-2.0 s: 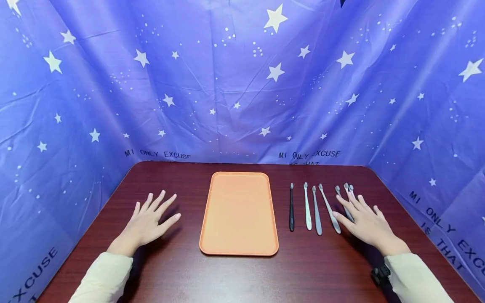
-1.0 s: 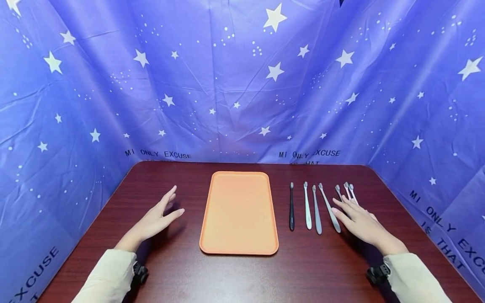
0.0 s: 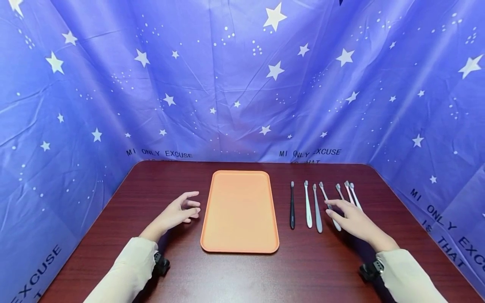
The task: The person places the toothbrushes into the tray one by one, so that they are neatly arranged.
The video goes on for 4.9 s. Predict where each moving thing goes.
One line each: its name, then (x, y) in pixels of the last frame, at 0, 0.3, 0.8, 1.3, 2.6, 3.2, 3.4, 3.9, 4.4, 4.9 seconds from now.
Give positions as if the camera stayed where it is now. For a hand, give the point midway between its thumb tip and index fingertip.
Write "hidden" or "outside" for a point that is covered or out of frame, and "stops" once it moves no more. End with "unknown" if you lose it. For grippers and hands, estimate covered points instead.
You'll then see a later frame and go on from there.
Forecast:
black toothbrush: (293, 206) (293, 206) (293, 206) (293, 206) (292, 206) (290, 206) (290, 206) (290, 204) (279, 201) (261, 202)
left hand: (201, 202) (205, 205) (209, 202) stops
right hand: (331, 207) (328, 207) (318, 205) (311, 204) (297, 205) (294, 206) (294, 206) (293, 208) (283, 203) (266, 209)

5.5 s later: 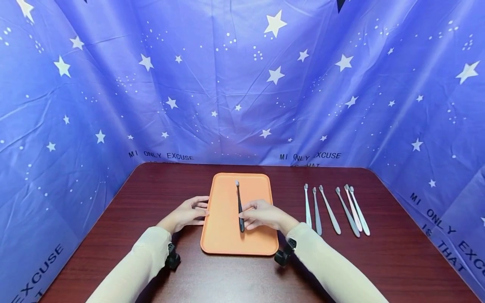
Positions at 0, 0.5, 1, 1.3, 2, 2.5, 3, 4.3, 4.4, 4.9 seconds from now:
black toothbrush: (239, 206) (224, 209) (219, 208) (216, 208) stops
right hand: (243, 216) (226, 221) (218, 219) (215, 218) (215, 218) (216, 217) (216, 216) (245, 210) (249, 209) (272, 206)

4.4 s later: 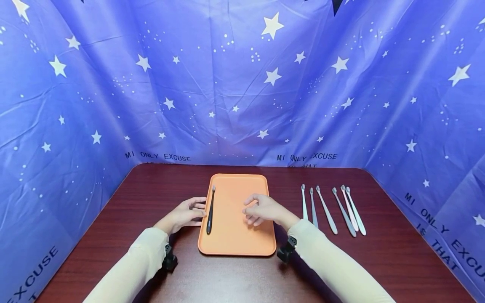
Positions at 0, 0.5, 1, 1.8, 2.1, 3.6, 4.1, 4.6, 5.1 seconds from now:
white toothbrush: (305, 208) (305, 208) (305, 208) (304, 208) (305, 208) (298, 207) (297, 204) (293, 201) (289, 198)
right hand: (247, 210) (269, 206) (288, 206) (308, 210) (309, 212) (304, 215) (302, 211) (298, 208) (293, 205)

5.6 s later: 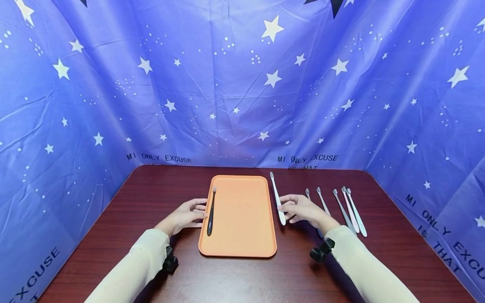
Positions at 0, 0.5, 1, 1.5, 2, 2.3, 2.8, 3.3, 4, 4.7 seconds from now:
white toothbrush: (277, 199) (266, 201) (255, 201) (242, 208) (231, 210) (227, 211) (221, 211) stops
right hand: (282, 205) (270, 208) (258, 208) (245, 214) (233, 216) (229, 217) (222, 217) stops

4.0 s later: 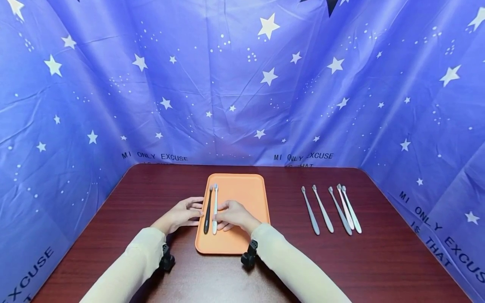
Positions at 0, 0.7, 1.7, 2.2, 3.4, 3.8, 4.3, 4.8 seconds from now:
right hand: (217, 215) (217, 214) (217, 215) (220, 215) (251, 213) (263, 210) (282, 204) (300, 207)

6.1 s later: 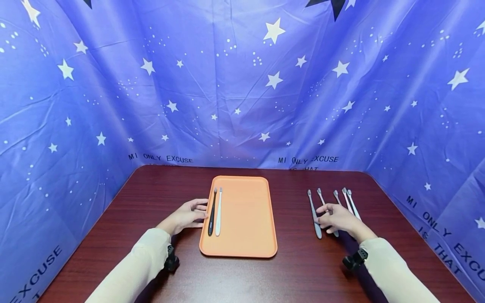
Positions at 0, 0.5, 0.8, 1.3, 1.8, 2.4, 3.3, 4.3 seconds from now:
gray-blue toothbrush: (314, 214) (313, 214) (313, 213) (312, 213) (311, 214) (308, 208) (292, 207) (267, 205)
right hand: (321, 218) (320, 219) (318, 219) (317, 219) (315, 218) (313, 216) (296, 213) (270, 213)

